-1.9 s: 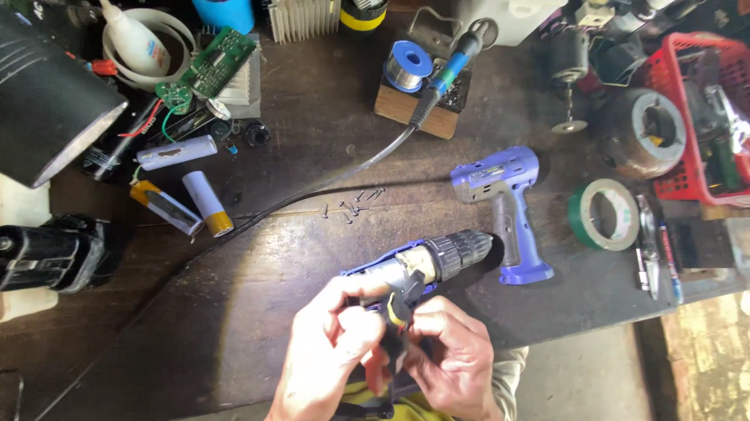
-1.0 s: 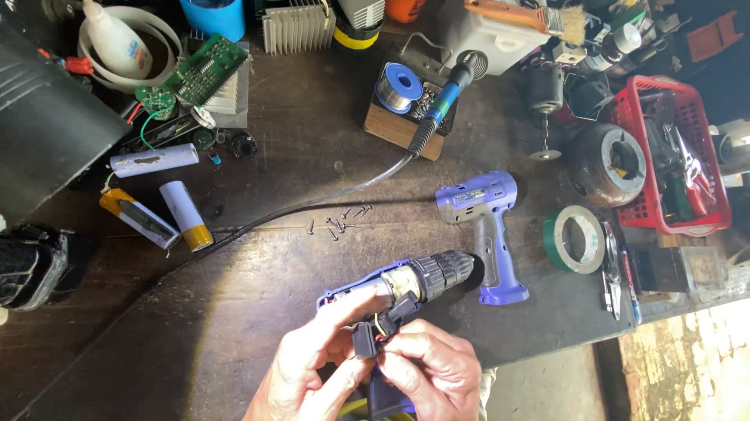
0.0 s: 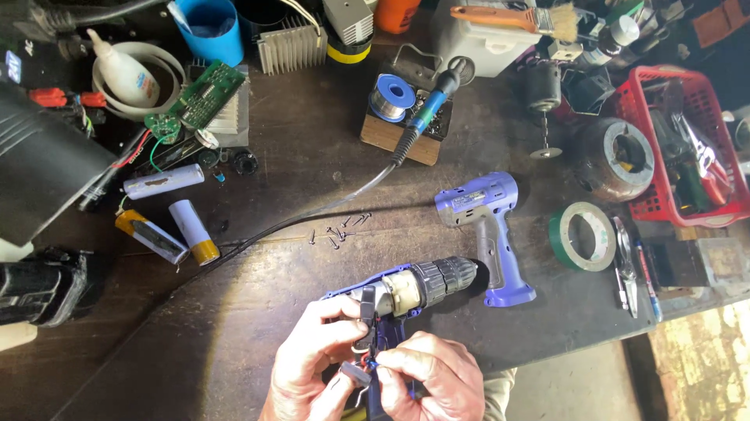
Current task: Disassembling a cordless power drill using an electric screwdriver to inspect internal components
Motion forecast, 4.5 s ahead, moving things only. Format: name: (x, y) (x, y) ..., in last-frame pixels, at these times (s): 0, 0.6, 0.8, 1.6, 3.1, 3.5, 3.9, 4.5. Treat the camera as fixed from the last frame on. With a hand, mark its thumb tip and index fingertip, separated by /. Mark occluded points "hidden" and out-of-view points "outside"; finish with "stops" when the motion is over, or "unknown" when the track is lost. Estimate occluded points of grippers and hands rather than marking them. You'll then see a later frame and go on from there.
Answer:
black trigger switch assembly with wires: (366, 333) (365, 333) (364, 329) (369, 331) (352, 324) (344, 324) (346, 323) (355, 325)
left hand: (354, 371)/(365, 333) (362, 370)/(354, 332) (365, 366)/(350, 333) (364, 370)/(348, 332) (362, 351)/(331, 321) (344, 339)/(313, 320) (351, 354)/(315, 323) (353, 348)/(322, 323)
right hand: (383, 359)/(379, 354) (403, 338)/(398, 344) (410, 344)/(408, 348) (391, 354)/(389, 358) (398, 346)/(398, 339) (394, 345)/(399, 330) (405, 327)/(405, 330) (402, 344)/(397, 338)

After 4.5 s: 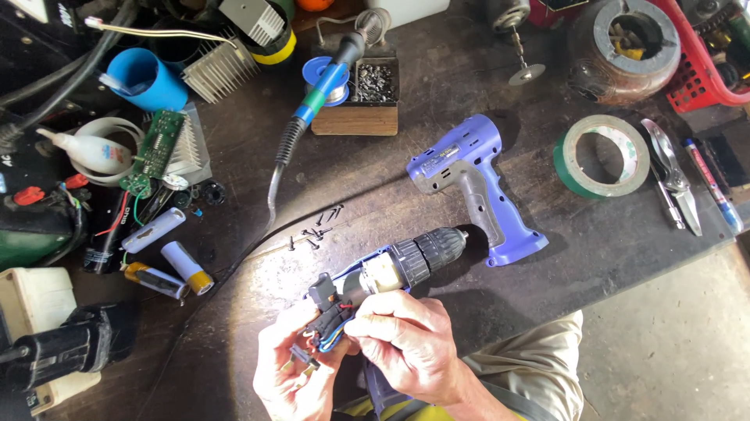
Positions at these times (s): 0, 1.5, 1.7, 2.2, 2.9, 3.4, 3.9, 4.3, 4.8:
black trigger switch assembly with wires: (327, 318) (332, 320) (343, 324) (361, 328) (382, 330) (364, 334) (358, 333) (345, 323) (338, 311)
left hand: (347, 336)/(309, 320) (331, 363)/(322, 319) (338, 363)/(338, 320) (365, 352)/(357, 331) (369, 344)/(372, 319) (371, 346)/(361, 315) (365, 347)/(356, 316) (355, 339)/(344, 298) (336, 333)/(343, 298)
right hand: (357, 331)/(350, 326) (348, 354)/(348, 348) (358, 346)/(358, 340) (368, 375)/(382, 359) (406, 358)/(401, 344) (379, 353)/(384, 336) (376, 343)/(377, 329) (364, 321)/(374, 302) (348, 311)/(369, 279)

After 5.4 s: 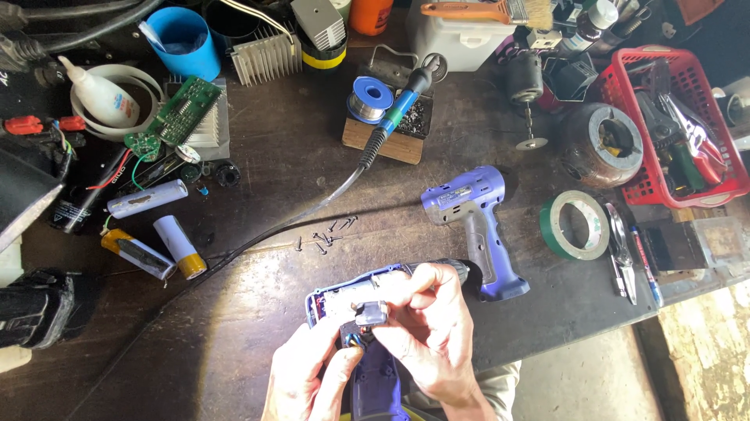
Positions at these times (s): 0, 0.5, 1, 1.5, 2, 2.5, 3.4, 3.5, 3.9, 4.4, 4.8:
black trigger switch assembly with wires: (361, 324) (360, 318) (350, 312) (366, 331) (360, 338) (360, 339) (351, 336) (350, 335) (366, 336) stops
left hand: (354, 348)/(357, 308) (345, 342)/(353, 304) (335, 324)/(358, 304) (368, 351)/(369, 306) (366, 355)/(368, 321) (363, 354)/(369, 327) (359, 348)/(365, 324) (360, 348)/(364, 322) (361, 348)/(368, 320) (356, 345)/(362, 319) (359, 348)/(361, 321)
right hand: (376, 327)/(409, 296) (369, 314)/(362, 295) (350, 303)/(363, 288) (382, 330)/(376, 308) (377, 330)/(387, 334) (372, 329)/(384, 341) (376, 321)/(372, 339) (372, 325)/(368, 336) (388, 339)/(381, 307) (388, 343)/(398, 305) (380, 348)/(407, 300)

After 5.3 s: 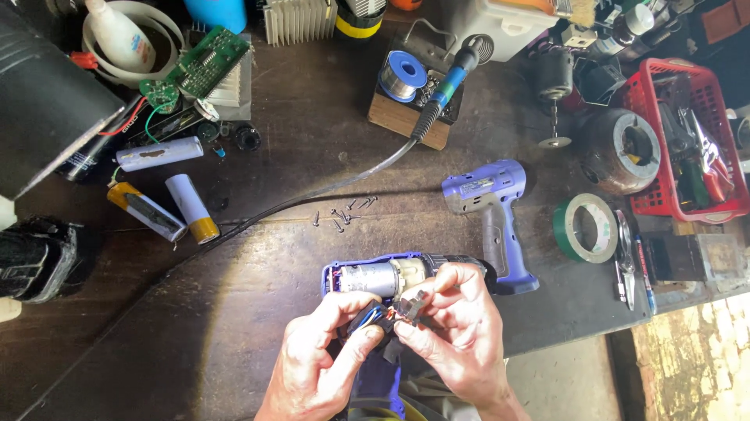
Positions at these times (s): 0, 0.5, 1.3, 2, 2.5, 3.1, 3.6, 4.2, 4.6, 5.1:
black trigger switch assembly with wires: (384, 318) (380, 319) (384, 317) (383, 319) (380, 320) (380, 324) (390, 345) (357, 378) (358, 375) (357, 370)
left hand: (377, 334)/(380, 307) (376, 336)/(378, 308) (379, 335)/(381, 310) (381, 337)/(380, 312) (377, 336)/(379, 313) (380, 337)/(380, 313) (370, 349)/(378, 342) (340, 402)/(338, 359) (343, 388)/(336, 366) (338, 385)/(347, 377)
right hand: (403, 330)/(433, 293) (402, 314)/(432, 287) (406, 333)/(436, 282) (407, 328)/(456, 308) (405, 325)/(440, 306) (404, 328)/(429, 314) (422, 360)/(414, 356) outside (364, 412)/(387, 373) (370, 391)/(385, 358)

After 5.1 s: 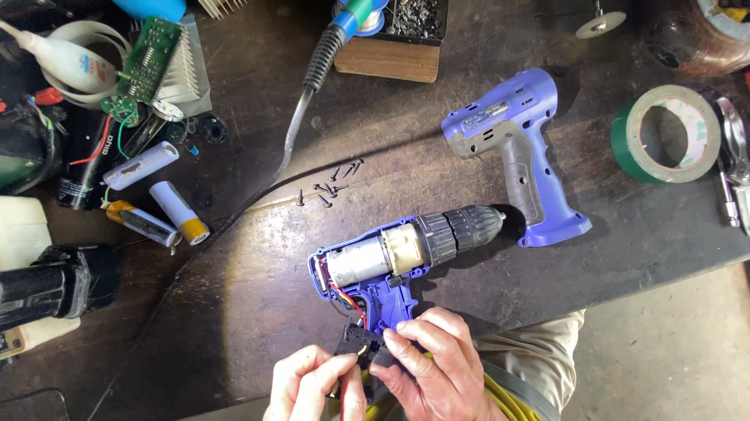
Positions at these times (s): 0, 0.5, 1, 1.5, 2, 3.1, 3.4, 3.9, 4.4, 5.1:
black trigger switch assembly with wires: (363, 347) (362, 345) (362, 343) (356, 342) (355, 344) (353, 344) (351, 344) (347, 345) (372, 355) (399, 346)
left hand: (351, 362)/(354, 355) (349, 361)/(356, 363) (350, 350)/(354, 352) (336, 348)/(338, 358) (330, 350)/(336, 354) (331, 351)/(339, 354) (329, 353)/(337, 355) (342, 355)/(338, 353) (372, 380)/(361, 314) (414, 387)/(400, 343)
right hand: (376, 370)/(389, 335) (373, 373)/(387, 331) (369, 374)/(383, 335) (366, 370)/(382, 332) (371, 369)/(385, 330) (365, 369)/(380, 329) (365, 368)/(381, 330) (360, 371)/(375, 329) (380, 356)/(388, 312) (406, 347)/(404, 341)

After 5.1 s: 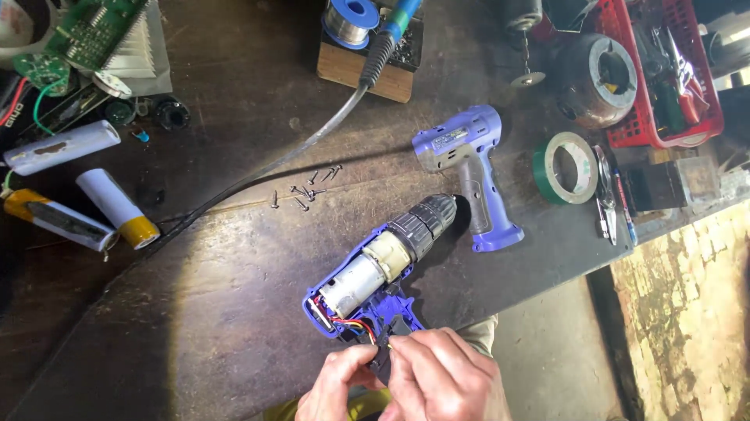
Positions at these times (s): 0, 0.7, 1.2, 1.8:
black trigger switch assembly with wires: (384, 347) (381, 352) (381, 353) (406, 333)
opened purple drill body with motor and chuck: (373, 271) (371, 273) (370, 276) (375, 249)
left hand: (398, 387)/(379, 346) (396, 352)/(382, 330) (399, 383)/(367, 334) (415, 371)/(370, 311)
right hand: (399, 345)/(395, 340) (397, 338)/(390, 340) (393, 345)/(390, 335) (474, 320)/(468, 305)

